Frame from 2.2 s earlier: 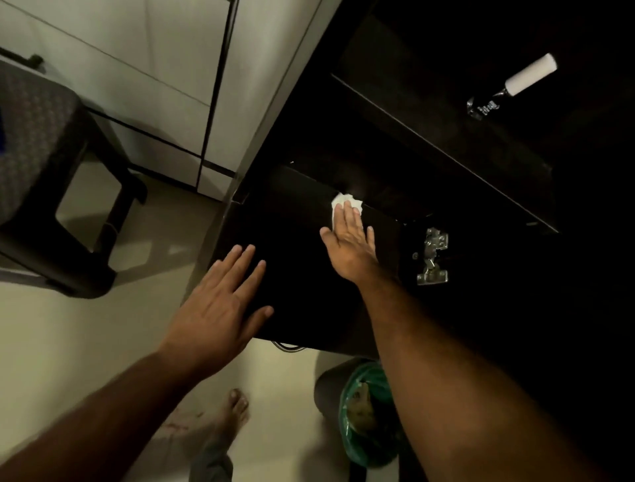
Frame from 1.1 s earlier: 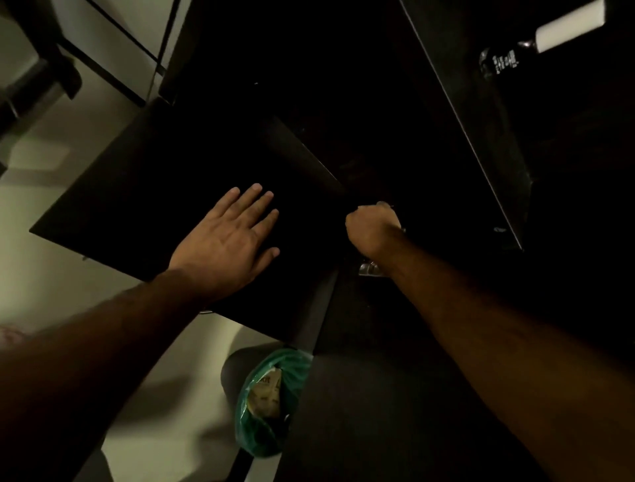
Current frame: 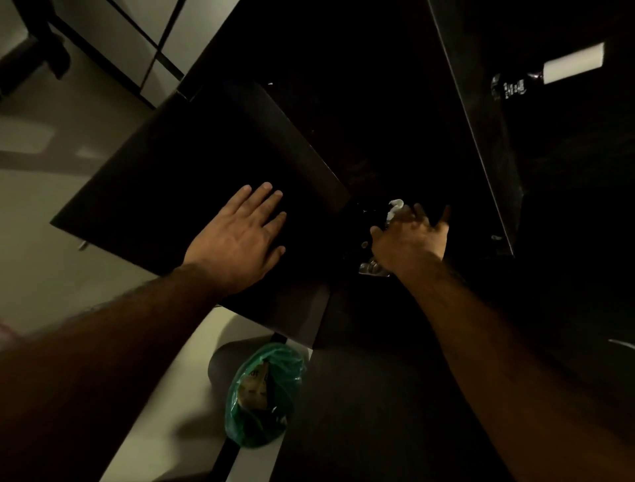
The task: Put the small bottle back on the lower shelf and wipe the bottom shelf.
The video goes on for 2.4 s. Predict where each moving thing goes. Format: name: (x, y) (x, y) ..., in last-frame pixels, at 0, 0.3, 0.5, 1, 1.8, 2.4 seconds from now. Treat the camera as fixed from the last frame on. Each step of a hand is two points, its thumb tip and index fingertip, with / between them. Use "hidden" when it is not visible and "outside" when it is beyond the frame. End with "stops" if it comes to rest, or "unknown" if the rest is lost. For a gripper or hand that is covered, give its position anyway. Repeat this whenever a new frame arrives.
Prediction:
crumpled white tissue: (396, 209) (415, 221) (394, 233) (443, 234) (445, 215) (399, 212)
right hand: (378, 229)/(401, 215) (380, 242)/(419, 216) (360, 260)/(394, 224) (395, 277)/(449, 231) (387, 248)/(441, 214) (381, 235)/(399, 217)

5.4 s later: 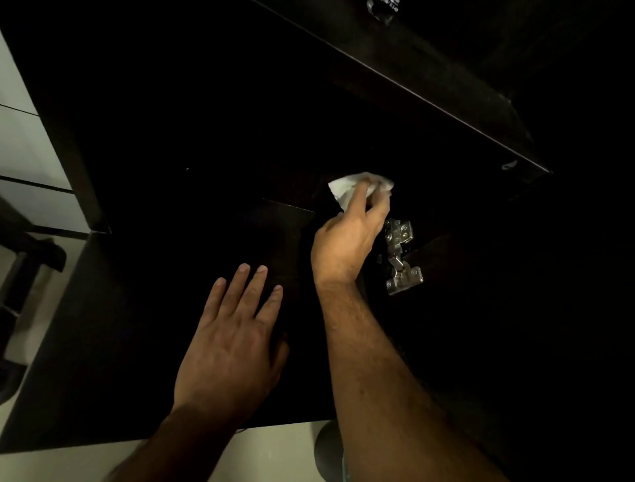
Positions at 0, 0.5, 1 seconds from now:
crumpled white tissue: (355, 188) (342, 189) (363, 131)
left hand: (283, 340)/(267, 298) (249, 315)/(228, 274) (237, 298)/(217, 245)
right hand: (344, 218)/(360, 182) (344, 197)/(346, 193) (374, 137)/(379, 137)

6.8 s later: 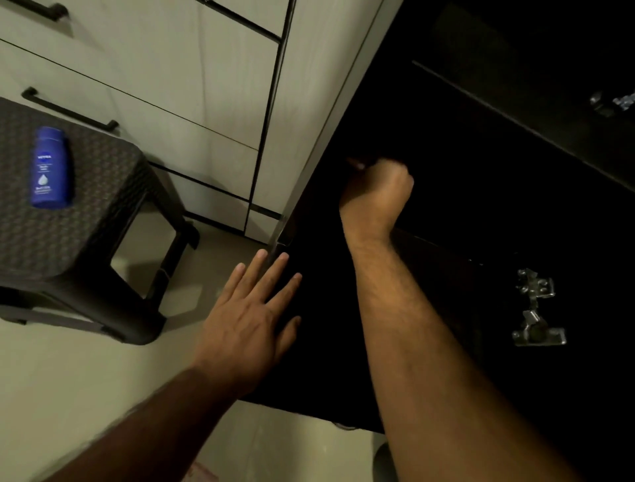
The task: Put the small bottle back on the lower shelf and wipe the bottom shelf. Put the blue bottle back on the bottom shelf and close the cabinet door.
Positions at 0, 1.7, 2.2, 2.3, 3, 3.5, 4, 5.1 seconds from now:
crumpled white tissue: (355, 164) (321, 192) (325, 183) (326, 181) (334, 162) (339, 152) (344, 140) (306, 293)
left hand: (301, 316)/(297, 275) (329, 49)/(371, 132) unknown
right hand: (375, 166)/(358, 163) (371, 181)/(331, 173) unknown

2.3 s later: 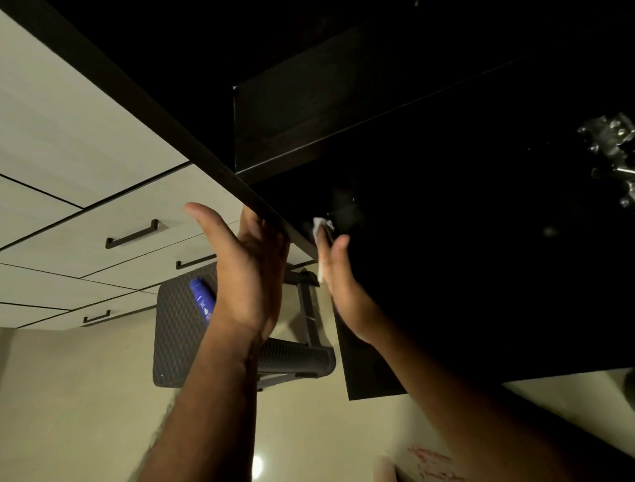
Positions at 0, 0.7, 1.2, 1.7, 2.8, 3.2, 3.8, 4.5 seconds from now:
crumpled white tissue: (312, 216) (294, 212) (284, 210) (274, 208) (331, 315) (238, 335) (175, 338) (185, 337)

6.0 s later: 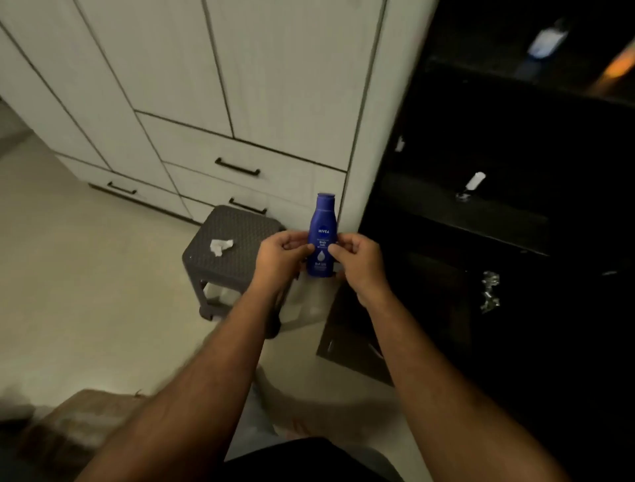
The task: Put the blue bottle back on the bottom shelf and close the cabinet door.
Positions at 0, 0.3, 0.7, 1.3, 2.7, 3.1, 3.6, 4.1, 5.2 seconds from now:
blue Nivea lotion bottle: (321, 237) (388, 245) (420, 270) (427, 283) (432, 252) stops
dark mirrored cabinet door: (570, 368) (570, 368) (570, 368) (570, 368) (570, 368) (570, 368) (570, 368) (570, 368) outside
left hand: (310, 248)/(311, 237) (373, 258)/(373, 245) (404, 278)/(410, 263) (412, 289)/(413, 277) (408, 272)/(406, 256) (410, 278)/(410, 257) (440, 324)/(448, 285) (505, 375)/(515, 316) unknown
right hand: (330, 245)/(332, 236) (399, 256)/(398, 243) (424, 283)/(426, 274) (426, 299)/(428, 293) (440, 279)/(445, 271) (433, 288)/(442, 278) (482, 328)/(497, 306) (595, 423)/(612, 386) outside

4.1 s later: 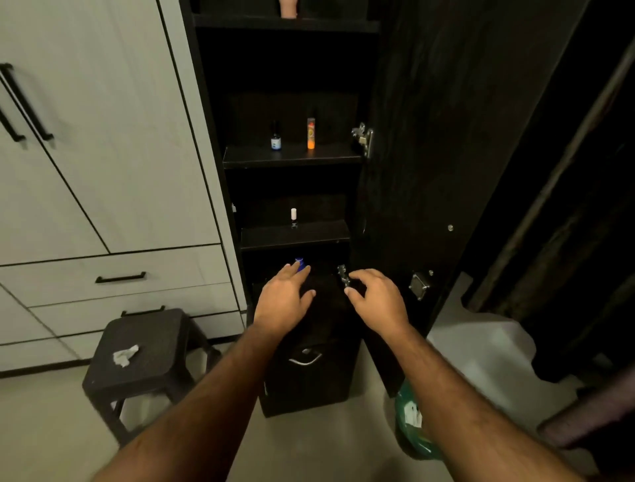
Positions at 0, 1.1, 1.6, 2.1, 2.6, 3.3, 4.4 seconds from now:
dark mirrored cabinet door: (442, 159) (448, 118) (417, 119) (336, 135) (286, 110) (296, 94) (309, 107)
left hand: (313, 288)/(306, 260) (441, 221)/(436, 188) (445, 225)/(421, 173) (324, 216)/(316, 178) (231, 181)/(230, 171) (210, 150)/(195, 139) (212, 157)/(207, 152)
right hand: (348, 285)/(351, 268) (460, 227)/(444, 229) (434, 236)/(412, 237) (338, 233)/(321, 228) (254, 205)/(246, 210) (228, 179)/(230, 189) (227, 176)/(231, 182)

